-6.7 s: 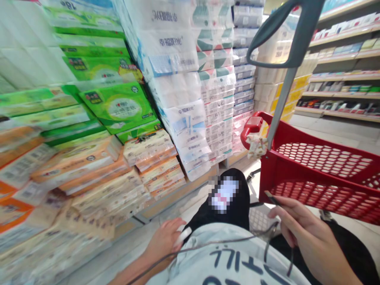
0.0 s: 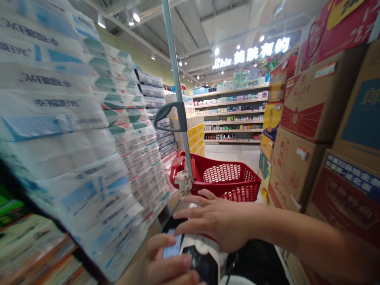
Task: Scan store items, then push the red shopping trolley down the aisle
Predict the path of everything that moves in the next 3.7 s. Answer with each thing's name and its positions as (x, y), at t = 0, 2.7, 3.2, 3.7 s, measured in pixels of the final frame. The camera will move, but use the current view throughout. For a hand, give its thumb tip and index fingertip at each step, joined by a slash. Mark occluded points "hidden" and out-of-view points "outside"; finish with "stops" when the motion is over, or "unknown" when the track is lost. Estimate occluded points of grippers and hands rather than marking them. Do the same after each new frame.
white power bank with red label: (201, 249) (123, 250) outside outside
left hand: (175, 263)/(189, 284) (127, 252)/(138, 235) outside/(129, 246) unknown

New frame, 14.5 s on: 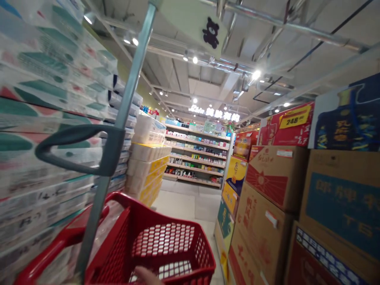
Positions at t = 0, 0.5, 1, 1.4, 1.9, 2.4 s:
red shopping trolley: (148, 245) (155, 238) (157, 248) (172, 243) (167, 249) (171, 253)
patterned beige cloth: hidden (161, 242) (164, 266) (179, 256) (194, 262) (184, 273)

